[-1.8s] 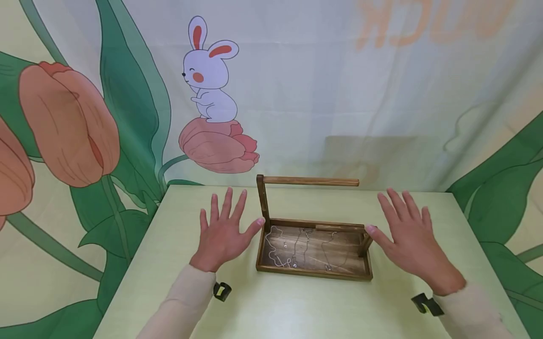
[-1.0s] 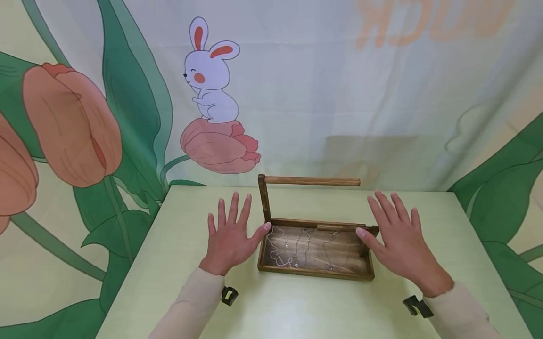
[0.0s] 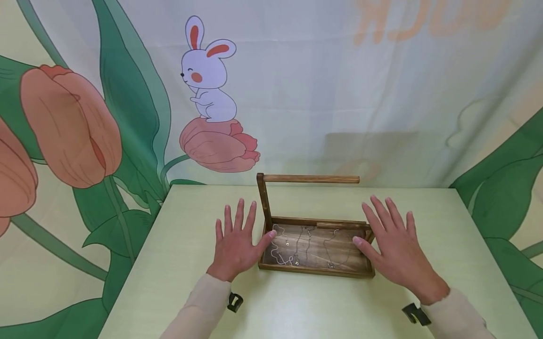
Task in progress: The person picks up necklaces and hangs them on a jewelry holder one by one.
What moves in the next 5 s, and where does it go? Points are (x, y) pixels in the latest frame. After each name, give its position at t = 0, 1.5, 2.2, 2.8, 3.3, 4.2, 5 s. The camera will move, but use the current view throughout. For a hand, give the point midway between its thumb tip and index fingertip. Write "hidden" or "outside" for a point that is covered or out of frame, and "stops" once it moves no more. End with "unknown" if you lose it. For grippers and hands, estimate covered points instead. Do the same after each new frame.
right hand: (343, 215) (335, 234) (332, 241) (326, 247) (323, 245) (318, 247) (315, 253)

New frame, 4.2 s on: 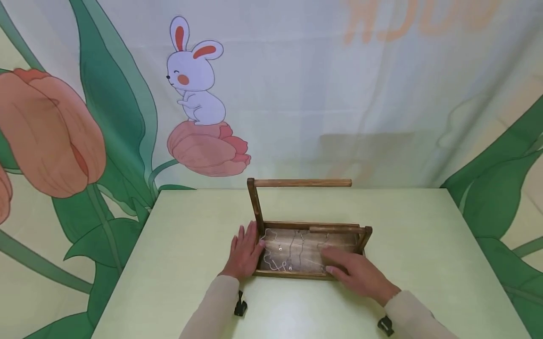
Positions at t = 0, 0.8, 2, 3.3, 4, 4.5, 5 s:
thin silver pendant necklace: (322, 250) (322, 250) (325, 250) (324, 251) (319, 250) (316, 245) (311, 240)
right hand: (312, 250) (309, 257) (310, 258) (309, 247) (307, 235) (303, 227) (302, 220)

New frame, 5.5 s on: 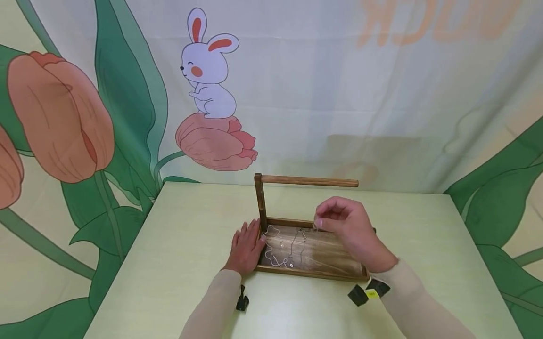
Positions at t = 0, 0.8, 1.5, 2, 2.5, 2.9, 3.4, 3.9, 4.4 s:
thin silver pendant necklace: (316, 234) (315, 230) (314, 226) (311, 223) (307, 224) (311, 220) (304, 217) (312, 211) (312, 207)
right hand: (304, 213) (301, 205) (299, 201) (297, 196) (298, 196) (301, 192) (302, 190) (303, 188) (305, 186)

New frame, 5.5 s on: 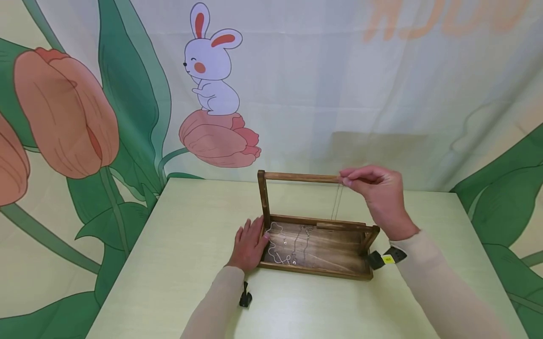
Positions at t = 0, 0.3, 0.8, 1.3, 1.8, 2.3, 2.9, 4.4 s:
thin silver pendant necklace: (337, 202) (341, 201) (353, 202) (355, 202) (357, 199) (355, 198) (349, 198) (336, 198)
right hand: (330, 178) (337, 178) (347, 176) (352, 174) (353, 170) (351, 168) (346, 171) (329, 174)

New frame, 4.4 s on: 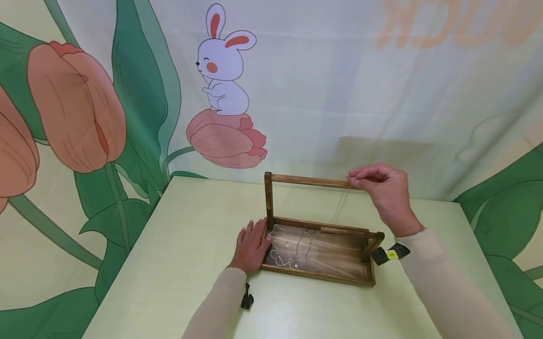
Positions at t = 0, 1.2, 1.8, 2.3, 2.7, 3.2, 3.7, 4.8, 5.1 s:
thin silver pendant necklace: (342, 202) (324, 202) (313, 202) (309, 204) (301, 203) (296, 203) (289, 202) stops
right hand: (336, 178) (318, 177) (309, 176) (302, 177) (296, 176) (289, 175) (282, 177) stops

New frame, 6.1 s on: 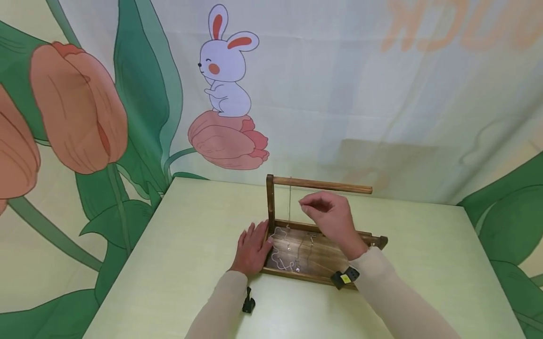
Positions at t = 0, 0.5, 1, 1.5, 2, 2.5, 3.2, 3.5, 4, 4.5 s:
right hand: (292, 201) (295, 222) (294, 246) (295, 249) (295, 255) (308, 250) (301, 255) (299, 255) (295, 251) (289, 242)

